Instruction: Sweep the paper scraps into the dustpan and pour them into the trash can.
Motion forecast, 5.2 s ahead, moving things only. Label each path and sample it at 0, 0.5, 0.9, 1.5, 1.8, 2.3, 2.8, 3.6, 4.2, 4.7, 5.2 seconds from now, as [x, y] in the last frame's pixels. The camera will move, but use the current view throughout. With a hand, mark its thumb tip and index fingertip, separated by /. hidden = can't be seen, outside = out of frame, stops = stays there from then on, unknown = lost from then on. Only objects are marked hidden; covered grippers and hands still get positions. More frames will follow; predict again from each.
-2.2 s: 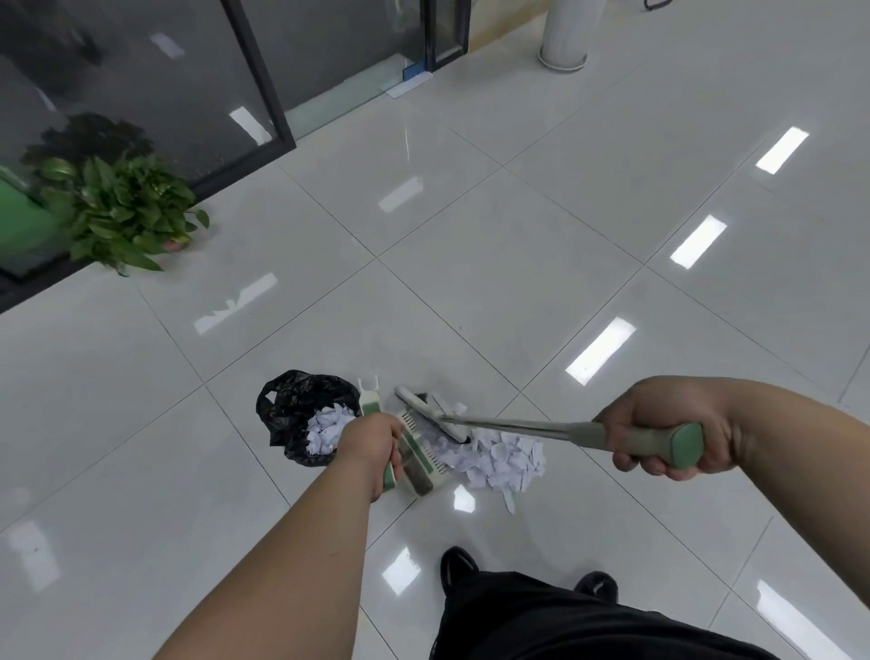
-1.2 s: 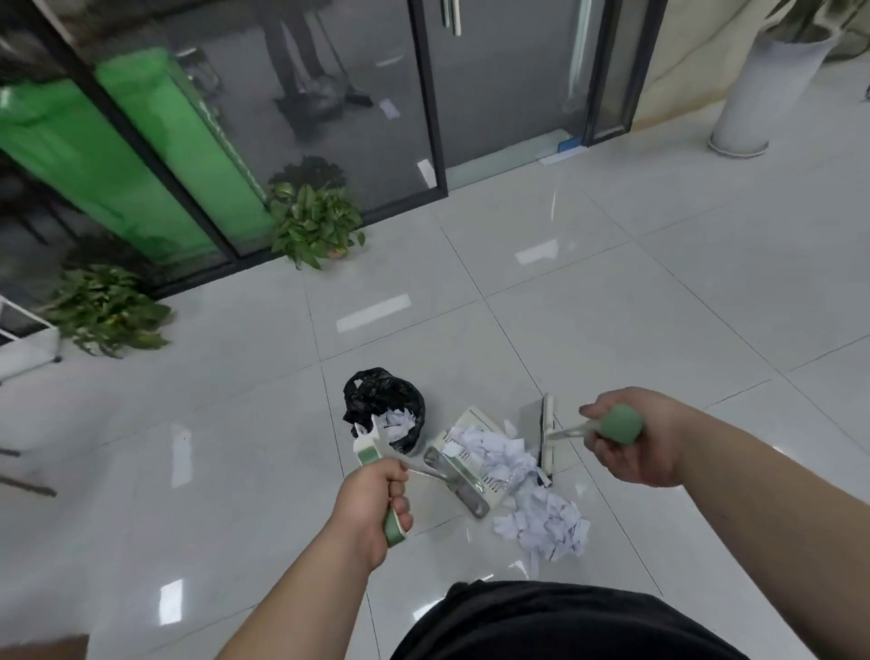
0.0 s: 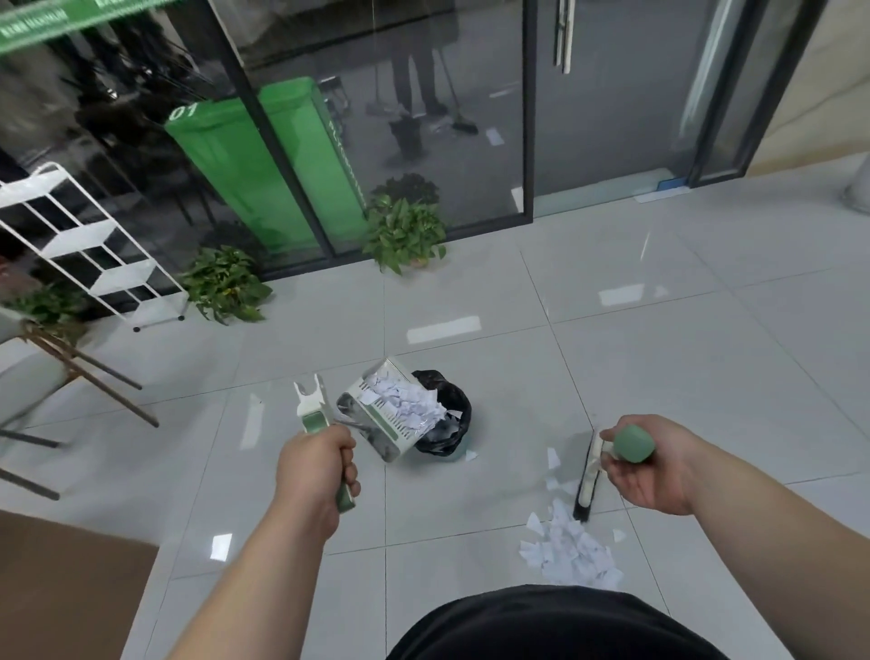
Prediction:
broom with green-tipped handle: [598, 460] [599, 458] [604, 462] [614, 473] [615, 473] [615, 481] [634, 488] [644, 485] [610, 468] [626, 473] [656, 483]
long-handled white and green dustpan: [377, 415] [387, 393] [393, 400] [393, 399] [390, 395] [395, 387] [382, 382] [346, 453] [370, 397] [410, 360] [463, 362]
pile of white paper scraps: [405, 403] [417, 392] [426, 402] [429, 420] [427, 420] [428, 430] [438, 413] stops
left hand: [348, 448]/[341, 443] [391, 488]/[391, 488] [394, 513]/[398, 514] [401, 527]/[402, 526] [401, 534]/[402, 526] [394, 563]/[402, 546] [370, 567]/[371, 560] [348, 554]/[349, 557] [363, 528]/[362, 531] [405, 561]/[405, 558] [386, 655]/[404, 588]
right hand: [605, 438]/[605, 439] [607, 449]/[610, 451] [616, 453]/[620, 453] [630, 464]/[635, 471] [628, 463]/[634, 467] [625, 467]/[627, 470] [646, 484]/[650, 485] [661, 485]/[648, 477] [621, 469]/[610, 466] [639, 476]/[625, 474] [674, 489]/[652, 485]

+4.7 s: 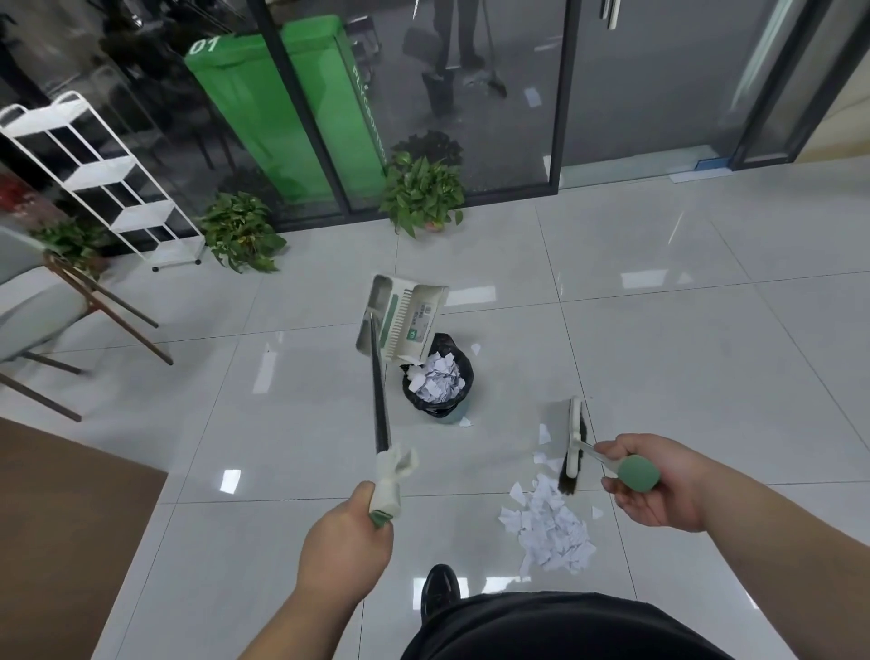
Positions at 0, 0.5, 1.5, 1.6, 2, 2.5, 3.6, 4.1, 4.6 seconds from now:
broom with green-tipped handle: [595, 456] [622, 468] [634, 462] [632, 460] [621, 454] [584, 412] [458, 355] [512, 458] [596, 525]
long-handled white and green dustpan: [394, 324] [447, 332] [443, 320] [433, 319] [449, 314] [500, 313] [363, 355] [377, 430] [394, 512]
left hand: [369, 512]/[369, 509] [343, 591]/[364, 535] [344, 525]/[349, 502] [343, 487]/[343, 484] [377, 467]/[380, 464] [434, 386]/[441, 379] [309, 406]/[309, 403] [306, 466]/[305, 462] [313, 548]/[316, 542]
right hand: [606, 460]/[595, 457] [638, 476]/[619, 469] [654, 469]/[636, 458] [650, 468]/[633, 458] [636, 473]/[630, 470] [595, 440]/[600, 431] [469, 397]/[470, 396] [573, 525]/[572, 510] [658, 635]/[653, 622]

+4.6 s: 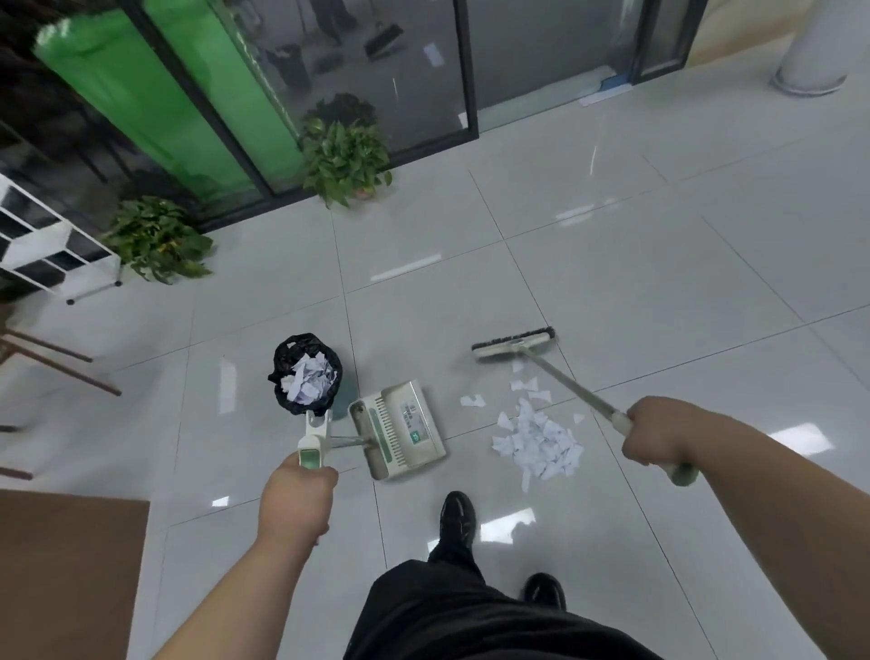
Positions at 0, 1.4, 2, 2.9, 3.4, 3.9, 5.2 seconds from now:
broom with green-tipped handle: [576, 389] [533, 503] [451, 506] [450, 574] [415, 540] [416, 503] [396, 553]
long-handled white and green dustpan: [391, 431] [354, 469] [342, 468] [338, 495] [337, 498] [306, 503] [318, 510]
pile of white paper scraps: [540, 440] [540, 440] [365, 465] [364, 485] [323, 488] [327, 482] [335, 493]
left hand: [320, 483]/[322, 476] [305, 461]/[305, 457] [308, 446]/[308, 441] [306, 476]/[305, 472] [300, 482]/[299, 479] [263, 500]/[260, 496] [291, 499]/[287, 497]
right hand: [646, 457]/[640, 452] [572, 593]/[560, 575] [520, 616]/[511, 602] [468, 645]/[479, 651] [449, 598]/[463, 601] [430, 561]/[432, 564] [417, 615]/[441, 615]

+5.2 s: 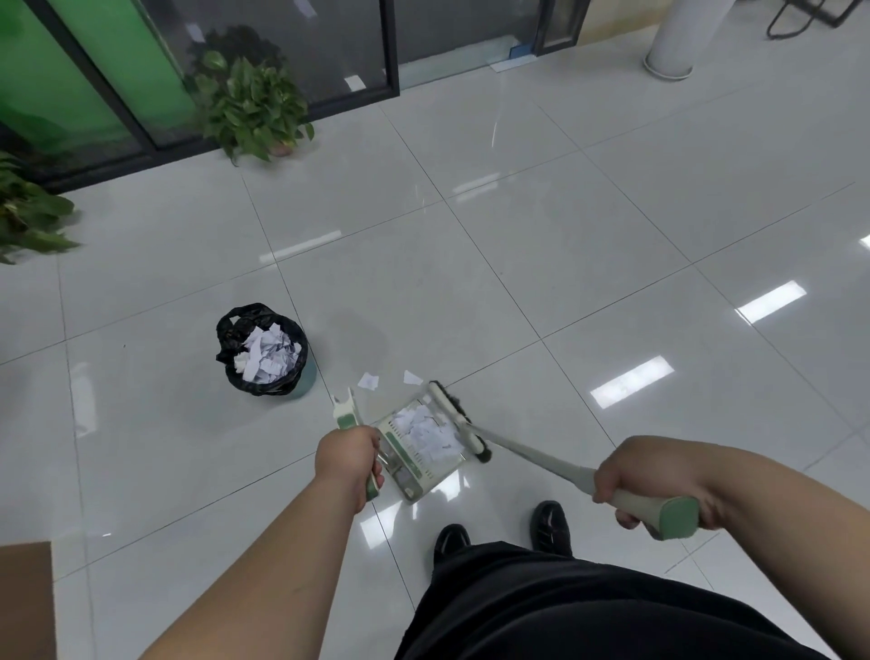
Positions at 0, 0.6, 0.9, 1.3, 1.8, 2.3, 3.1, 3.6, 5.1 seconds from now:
broom with green-tipped handle: [544, 461] [509, 405] [453, 394] [437, 427] [474, 413] [433, 459] [446, 344] [443, 295] [462, 244]
long-handled white and green dustpan: [412, 453] [367, 468] [326, 474] [327, 469] [333, 485] [328, 492] [346, 476] [371, 430] [254, 252]
pile of white paper scraps: [427, 433] [381, 435] [338, 450] [337, 451] [357, 458] [350, 471] [350, 455] [351, 418] [302, 293]
left hand: [374, 451]/[375, 447] [326, 499]/[322, 496] [292, 493]/[288, 489] [293, 474]/[292, 467] [284, 517]/[281, 514] [295, 520]/[293, 515] [298, 559]/[289, 562] [320, 563]/[304, 583] [331, 373]/[324, 366]
right hand: [602, 502]/[607, 502] [561, 440]/[567, 434] [491, 433]/[497, 433] [500, 453]/[506, 451] [545, 444]/[549, 443] [505, 478]/[517, 477] [460, 331]/[452, 344] [420, 268]/[429, 276] [459, 212]/[459, 224]

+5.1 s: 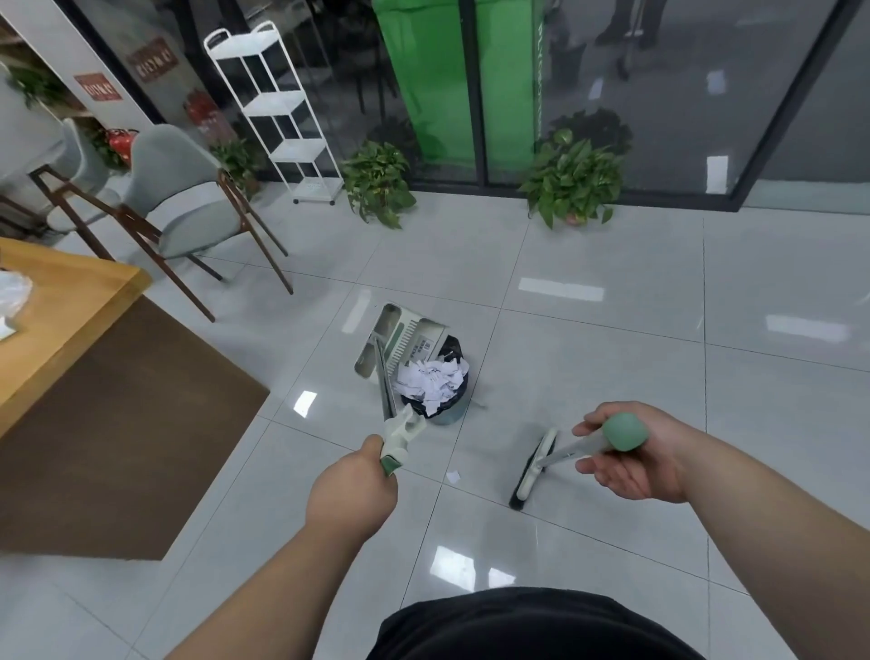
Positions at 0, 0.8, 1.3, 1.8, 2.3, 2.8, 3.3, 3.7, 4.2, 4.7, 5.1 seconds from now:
broom with green-tipped handle: [564, 453] [576, 467] [554, 473] [548, 416] [480, 441] [432, 459] [339, 508] [321, 491] [405, 482] [490, 453] [548, 448]
long-handled white and green dustpan: [396, 348] [418, 331] [394, 325] [328, 374] [307, 483] [297, 509] [280, 513] [269, 523] [223, 463] [298, 357] [390, 351]
left hand: [376, 469]/[374, 461] [344, 537]/[357, 505] [319, 520]/[316, 511] [236, 539]/[231, 535] [216, 581]/[208, 577] [246, 534]/[246, 529] [251, 508]/[255, 510] [223, 535]/[227, 534] [165, 535]/[153, 533] [256, 481]/[254, 481] [386, 486]/[381, 479]
right hand: [582, 423]/[577, 432] [593, 441]/[589, 448] [558, 470]/[560, 469] [549, 478]/[546, 471] [506, 508]/[509, 500] [475, 496]/[486, 491] [369, 539]/[373, 539] [355, 506]/[386, 512] [447, 488]/[451, 486] [537, 465]/[544, 464] [609, 475]/[610, 470]

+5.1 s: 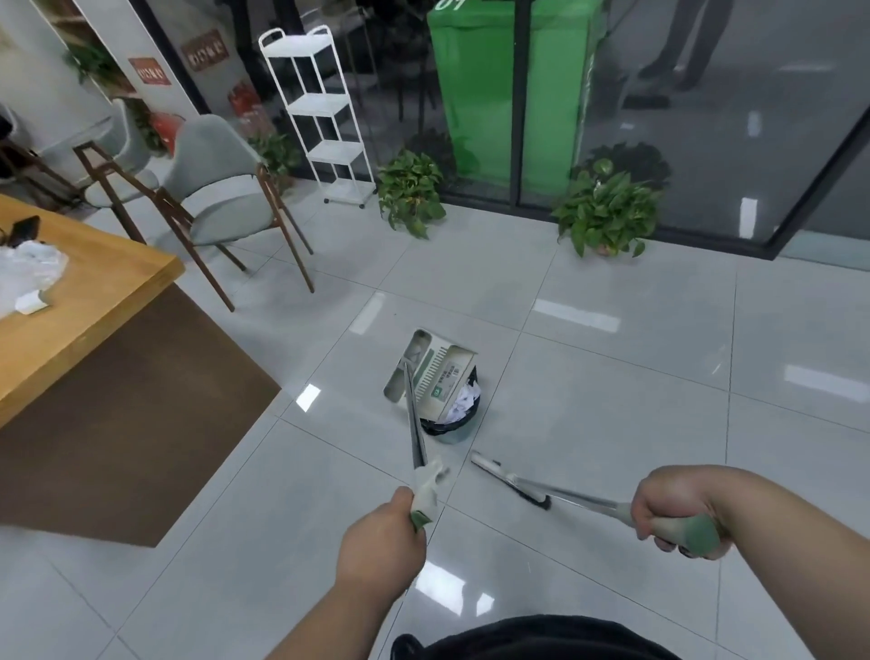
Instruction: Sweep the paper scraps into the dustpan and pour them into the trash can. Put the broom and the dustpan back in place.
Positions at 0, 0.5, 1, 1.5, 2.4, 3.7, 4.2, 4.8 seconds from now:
broom with green-tipped handle: [585, 501] [611, 508] [604, 507] [603, 508] [591, 499] [210, 392] [19, 432] outside
long-handled white and green dustpan: [427, 377] [440, 378] [433, 361] [427, 339] [411, 336] [260, 513] [192, 519] [189, 569]
left hand: [410, 519]/[406, 511] [452, 608]/[445, 609] [430, 606]/[421, 610] [416, 590]/[408, 585] [395, 571]/[384, 580] [201, 480]/[187, 502] [136, 491]/[136, 495] [122, 495]/[101, 512]
right hand: [651, 540]/[651, 534] [688, 555]/[687, 550] [683, 551]/[684, 549] [688, 552]/[688, 547] [668, 536]/[669, 531] [152, 271]/[150, 279] outside outside

